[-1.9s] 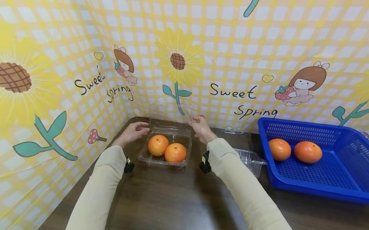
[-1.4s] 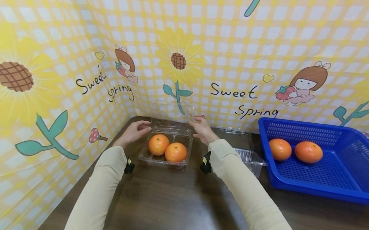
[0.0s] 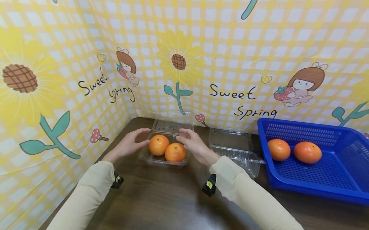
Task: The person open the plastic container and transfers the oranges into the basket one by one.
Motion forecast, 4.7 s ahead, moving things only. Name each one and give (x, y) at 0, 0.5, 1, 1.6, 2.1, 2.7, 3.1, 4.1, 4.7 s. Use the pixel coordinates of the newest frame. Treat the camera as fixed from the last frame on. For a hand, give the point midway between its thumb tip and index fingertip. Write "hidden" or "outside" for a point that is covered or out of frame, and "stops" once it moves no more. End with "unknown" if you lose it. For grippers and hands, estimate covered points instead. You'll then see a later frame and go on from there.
left hand: (146, 135) (142, 139) (143, 142) stops
right hand: (172, 133) (172, 141) (174, 142) (172, 144) (170, 143) (169, 143) (167, 146) (166, 148) (165, 150)

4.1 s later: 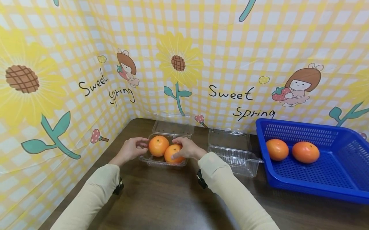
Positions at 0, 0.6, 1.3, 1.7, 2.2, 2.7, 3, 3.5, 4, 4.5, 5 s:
orange: (174, 154) (174, 154) (174, 154) (174, 154) (174, 154) (173, 152) (173, 150) (173, 148) (177, 146) (198, 141) (228, 135)
right hand: (166, 149) (165, 150) (165, 151) (165, 151) (165, 151) (164, 148) (164, 145) (165, 143) (167, 142) (187, 138) (218, 130)

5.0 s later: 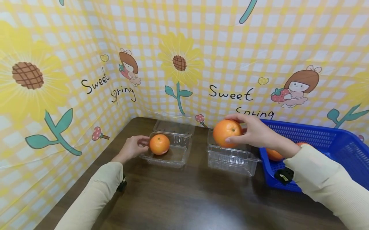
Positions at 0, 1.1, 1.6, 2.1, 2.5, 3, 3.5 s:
orange: (228, 134) (278, 130) (290, 131) (299, 133) (298, 132) (297, 136) (290, 145)
right hand: (218, 129) (271, 124) (284, 125) (291, 126) (291, 127) (289, 130) (293, 126)

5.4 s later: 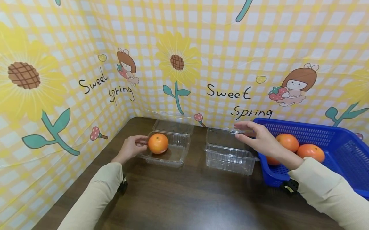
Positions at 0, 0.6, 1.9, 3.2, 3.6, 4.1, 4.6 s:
right hand: (227, 129) (213, 137) (181, 137) (164, 120) (161, 123) (157, 132) (153, 137)

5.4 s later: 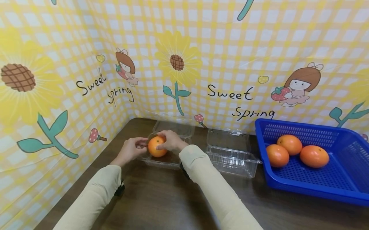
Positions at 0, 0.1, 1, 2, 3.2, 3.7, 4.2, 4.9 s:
orange: (157, 146) (158, 147) (159, 149) (160, 151) (164, 149) (164, 143) (175, 134) (218, 122)
right hand: (152, 141) (152, 141) (154, 145) (154, 147) (157, 145) (157, 140) (167, 132) (210, 121)

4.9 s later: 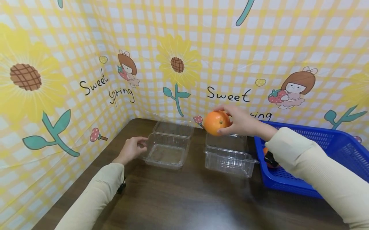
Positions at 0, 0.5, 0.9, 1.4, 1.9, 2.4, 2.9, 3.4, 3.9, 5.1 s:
orange: (216, 123) (236, 120) (254, 123) (272, 127) (280, 130) (279, 133) (275, 135) (273, 135) (270, 140) (269, 143)
right hand: (209, 121) (230, 118) (247, 120) (266, 123) (274, 127) (271, 129) (268, 131) (266, 132) (265, 132) (273, 128)

